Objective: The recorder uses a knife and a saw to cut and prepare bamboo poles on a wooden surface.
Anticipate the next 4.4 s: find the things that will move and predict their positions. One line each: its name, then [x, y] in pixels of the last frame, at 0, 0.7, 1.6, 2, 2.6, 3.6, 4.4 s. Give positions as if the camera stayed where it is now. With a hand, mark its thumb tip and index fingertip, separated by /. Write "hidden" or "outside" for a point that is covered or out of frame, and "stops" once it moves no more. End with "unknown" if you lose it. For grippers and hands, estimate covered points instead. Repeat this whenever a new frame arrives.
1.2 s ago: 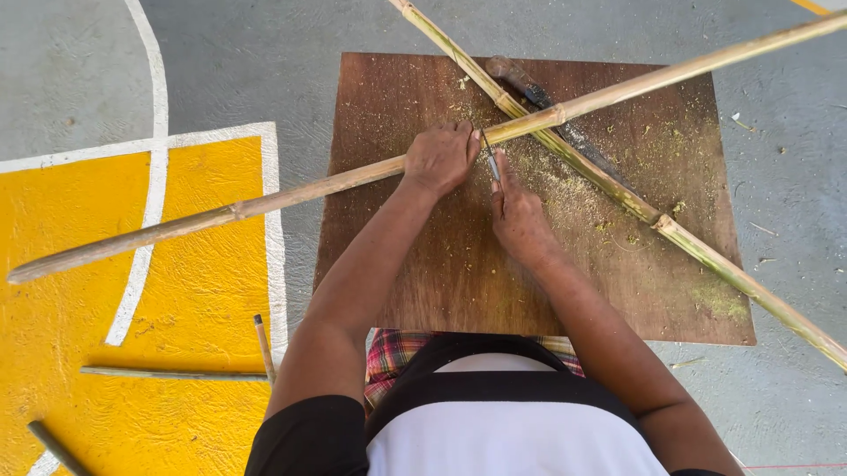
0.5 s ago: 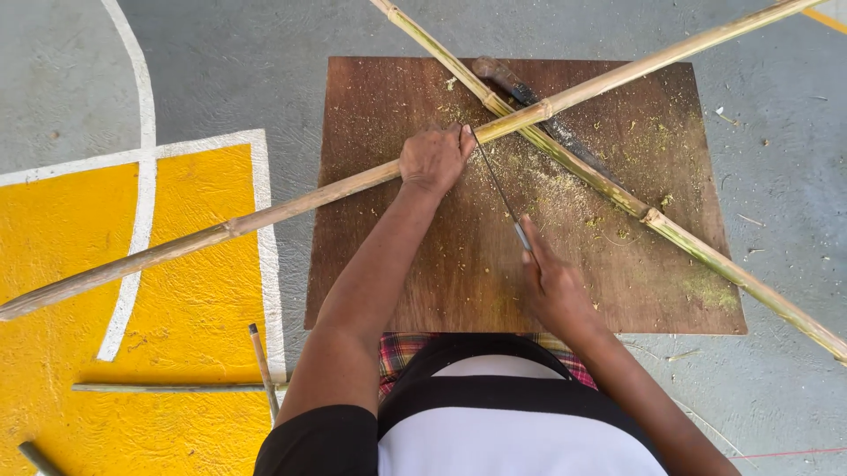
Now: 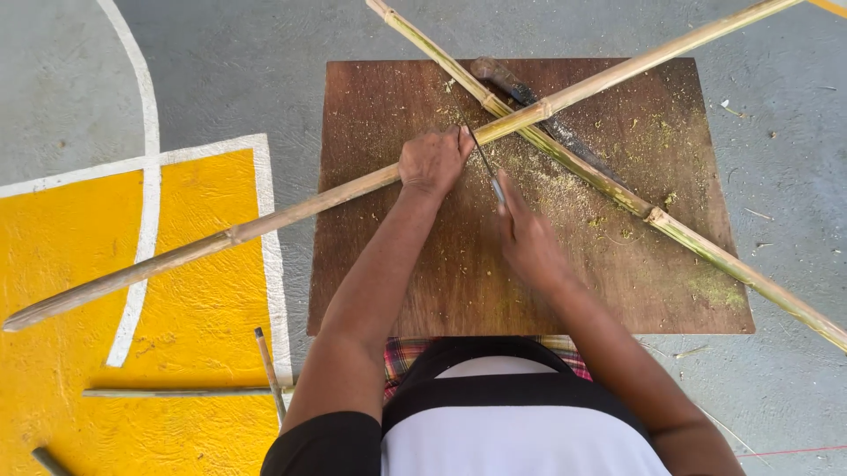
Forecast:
small thin-bladed hand saw: [492, 177] [516, 218] [478, 155] [481, 163] [482, 152] [507, 204] [508, 232]
right hand: [507, 211]/[508, 168] [525, 251]/[526, 210] [493, 198]/[494, 154] [493, 200]/[497, 155] [491, 192]/[493, 149] [515, 238]/[525, 202] [513, 276]/[522, 232]

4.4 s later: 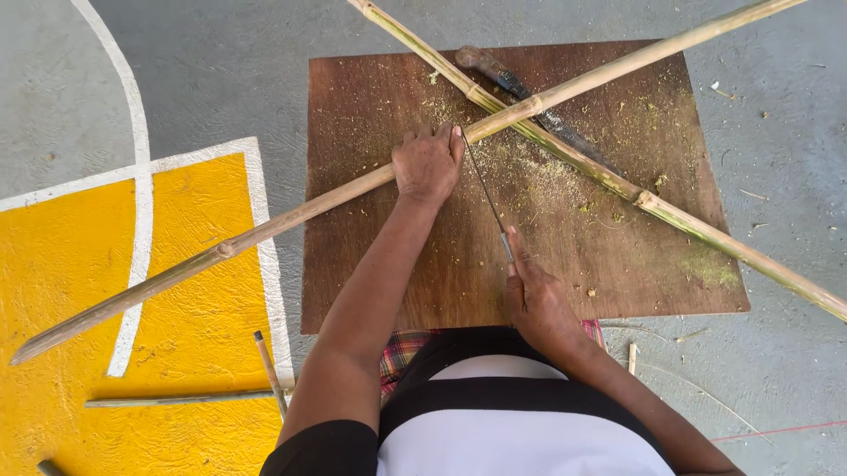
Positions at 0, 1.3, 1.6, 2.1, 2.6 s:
small thin-bladed hand saw: [500, 226] [488, 169] [500, 198] [501, 223] [499, 186]
left hand: [457, 132]/[442, 133] [453, 131]/[439, 141] [455, 129]/[439, 139] [456, 124]/[441, 148] [453, 116]/[438, 150]
right hand: [508, 270]/[514, 225] [498, 205]/[509, 165] [510, 233]/[515, 193] [510, 263]/[515, 219] [506, 220]/[511, 178]

